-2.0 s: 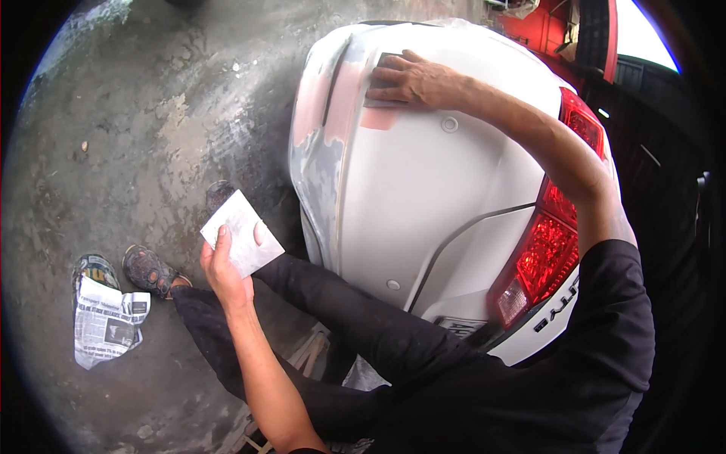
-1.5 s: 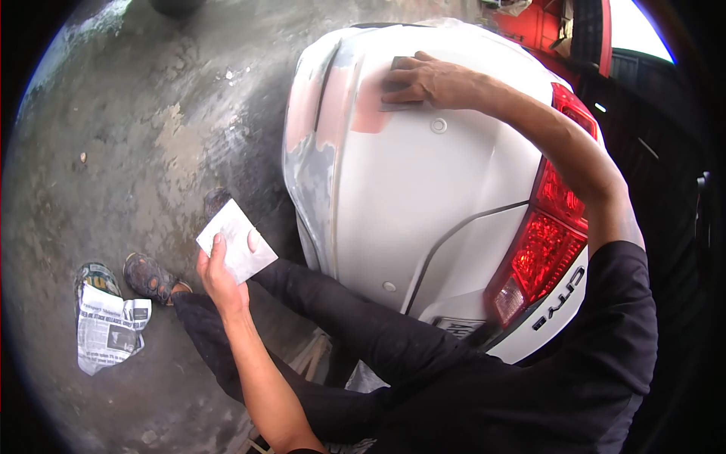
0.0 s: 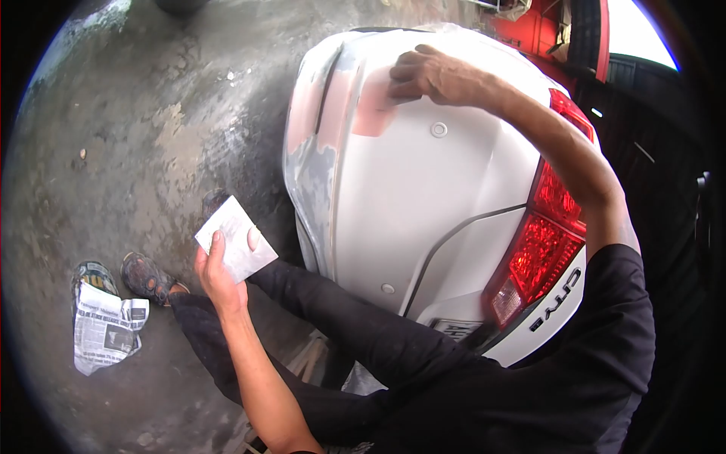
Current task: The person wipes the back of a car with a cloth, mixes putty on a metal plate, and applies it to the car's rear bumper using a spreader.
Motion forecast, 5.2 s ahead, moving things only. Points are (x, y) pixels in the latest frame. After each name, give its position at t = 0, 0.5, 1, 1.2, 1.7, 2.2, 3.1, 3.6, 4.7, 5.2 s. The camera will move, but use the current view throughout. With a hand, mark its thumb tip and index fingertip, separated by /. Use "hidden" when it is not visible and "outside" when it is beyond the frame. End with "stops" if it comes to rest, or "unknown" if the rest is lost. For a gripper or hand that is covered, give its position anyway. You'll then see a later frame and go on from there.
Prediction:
square metal plate with pink putty: (236, 238) (236, 239) (234, 239) (232, 240) (232, 240) (233, 241) (241, 256) (296, 281) (186, 49) (187, 73)
thin flat metal spreader: (400, 84) (372, 98) (409, 98) (401, 100) (373, 115) (420, 132) (340, 213) (484, 229) (357, 34) (279, 56)
left hand: (213, 230)/(219, 217) (213, 231)/(218, 217) (211, 231)/(216, 217) (210, 231)/(215, 218) (209, 233)/(214, 219) (208, 233)/(213, 219) (212, 249)/(226, 227) (228, 254)/(258, 206) (176, 31)/(191, 32) (183, 58)/(196, 58)
right hand: (422, 84)/(396, 91) (390, 105)/(358, 109) (431, 98)/(405, 106) (411, 106)/(391, 112) (384, 125)/(360, 130) (432, 140)/(407, 146) (368, 233)/(321, 222) (489, 244)/(468, 235) (385, 34)/(360, 27) (298, 55)/(273, 58)

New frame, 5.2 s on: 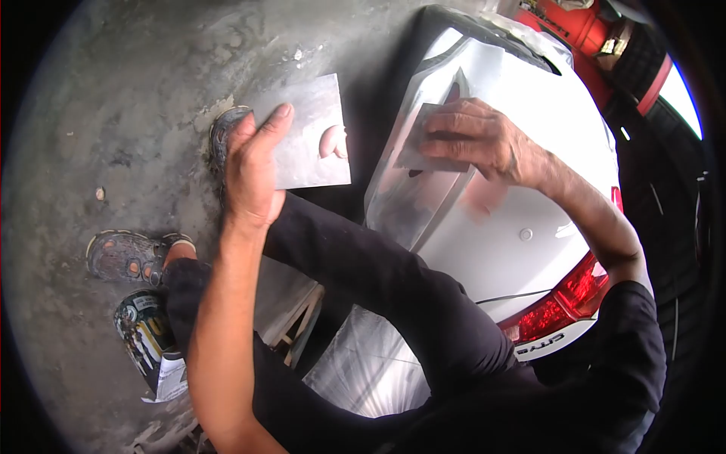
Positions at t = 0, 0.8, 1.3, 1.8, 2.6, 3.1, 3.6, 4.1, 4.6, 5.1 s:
square metal plate with pink putty: (298, 133) (352, 199) (366, 208) (359, 217) (276, 239) (266, 239) (254, 239) (251, 239) (245, 238) (243, 238)
thin flat metal spreader: (434, 140) (473, 260) (444, 255) (430, 253) (412, 193) (414, 199) (414, 197) (417, 192) (414, 199) (416, 200)
left hand: (291, 103)/(305, 95) (337, 174)/(346, 158) (358, 184)/(373, 168) (351, 194)/(365, 178) (252, 230)/(263, 209) (236, 230)/(246, 211) (225, 233)/(235, 213) (220, 234)/(230, 213) (214, 232)/(223, 213) (211, 233)/(219, 214)
right hand: (458, 150)/(431, 145) (495, 259)/(474, 257) (469, 258)/(447, 254) (456, 260)/(430, 253) (425, 180)/(410, 190) (429, 180)/(415, 184) (434, 172)/(413, 182) (432, 173)/(419, 178) (429, 180)/(418, 183) (431, 180)/(418, 184)

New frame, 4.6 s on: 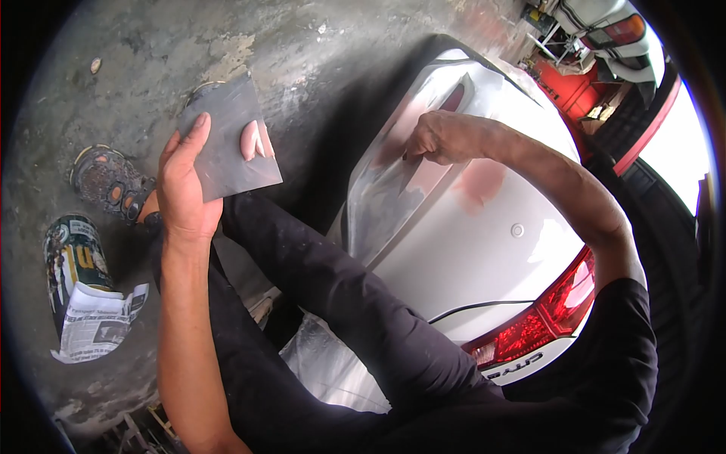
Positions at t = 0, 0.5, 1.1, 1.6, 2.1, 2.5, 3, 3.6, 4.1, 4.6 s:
square metal plate with pink putty: (229, 138) (227, 137) (224, 134) (222, 134) (219, 134) (218, 134) (217, 132) (218, 127) stops
thin flat metal spreader: (412, 169) (414, 172) (433, 156) (415, 163) (417, 172) (424, 164) (441, 134) (429, 119) (415, 152) (434, 132)
right hand: (432, 151)/(418, 154) (433, 152)/(418, 157) (455, 135)/(431, 143) (434, 145)/(413, 151) (438, 157)/(416, 160) (450, 147)/(422, 151) (454, 116)/(438, 122) (441, 108)/(428, 108) (426, 141)/(421, 144) (445, 111)/(434, 118)

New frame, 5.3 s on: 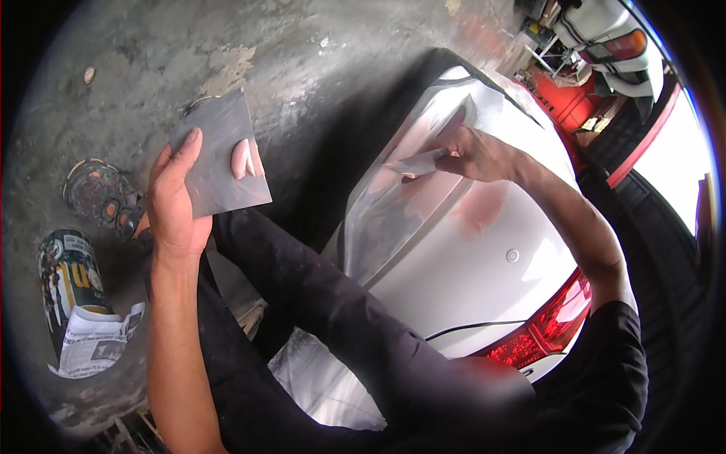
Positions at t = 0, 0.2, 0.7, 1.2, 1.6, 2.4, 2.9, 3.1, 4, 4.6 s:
square metal plate with pink putty: (220, 154) (219, 154) (217, 153) (210, 138) (218, 133) (271, 157) (266, 143) (286, 155) (309, 257) outside
thin flat metal spreader: (417, 163) (420, 171) (402, 215) (503, 99) (455, 85) (443, 106) (390, 147) (411, 205) (435, 270) (430, 201)
right hand: (443, 161)/(422, 157) (448, 169)/(424, 163) (436, 213)/(411, 206) (515, 118)/(504, 104) (472, 102)/(460, 91) (466, 114)/(454, 101) (448, 204)/(438, 157) (424, 243)/(414, 216) (464, 303)/(440, 299) (452, 196)/(435, 178)

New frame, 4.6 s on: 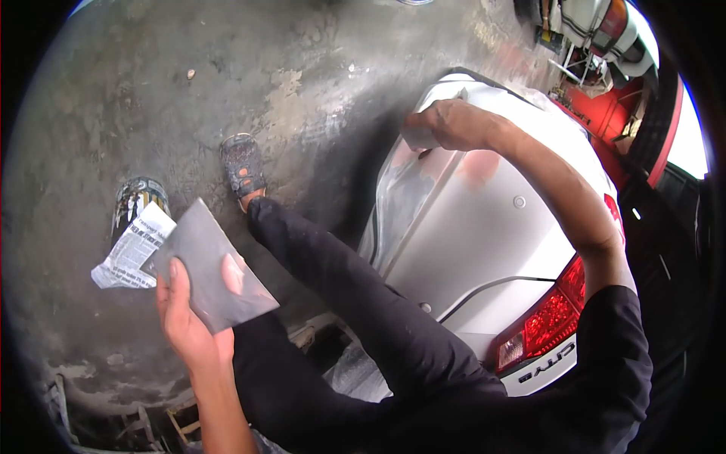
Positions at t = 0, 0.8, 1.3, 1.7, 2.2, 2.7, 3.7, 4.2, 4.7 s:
square metal plate with pink putty: (210, 267) (183, 276) (181, 274) (184, 276) (183, 275) (182, 276) (178, 272) (208, 210) (282, 157)
thin flat metal spreader: (415, 136) (397, 139) (401, 142) (394, 148) (395, 145) (396, 153) (369, 157) (358, 125) (303, 169)
left hand: (170, 253)/(186, 226) (173, 266)/(189, 264) (172, 269)/(187, 261) (171, 270)/(182, 259) (169, 269)/(179, 259) (166, 269)/(176, 259) (166, 262)/(183, 256) (194, 198)/(210, 191) (260, 149)/(279, 139)
right hand: (429, 130)/(415, 120) (403, 147)/(405, 140) (408, 146)/(412, 143) (404, 150)/(407, 149) (403, 150)/(407, 147) (410, 154)/(410, 154) (364, 153)/(374, 153) (370, 122)/(367, 111) (323, 184)/(299, 171)

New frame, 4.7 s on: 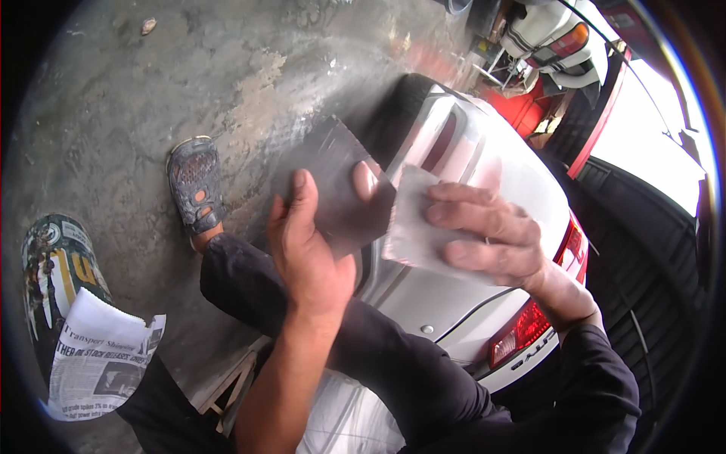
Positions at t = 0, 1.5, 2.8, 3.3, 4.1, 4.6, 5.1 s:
square metal plate with pink putty: (335, 187) (281, 203) (262, 212) (258, 209) (255, 203) (272, 193) (312, 163)
thin flat metal spreader: (431, 224) (431, 169) (432, 176) (440, 169) (453, 132) (407, 155) (439, 153)
left hand: (295, 170)/(320, 155) (239, 186)/(257, 174) (216, 199)/(230, 182) (211, 198)/(230, 177) (210, 190)/(227, 169) (226, 180)/(249, 163) (259, 153)/(283, 131)
right hand: (464, 248)/(450, 233) (440, 169)/(436, 167) (443, 178)/(432, 182) (453, 173)/(435, 175) (457, 141)/(459, 145) (451, 174)/(427, 160) (464, 176)/(440, 165)

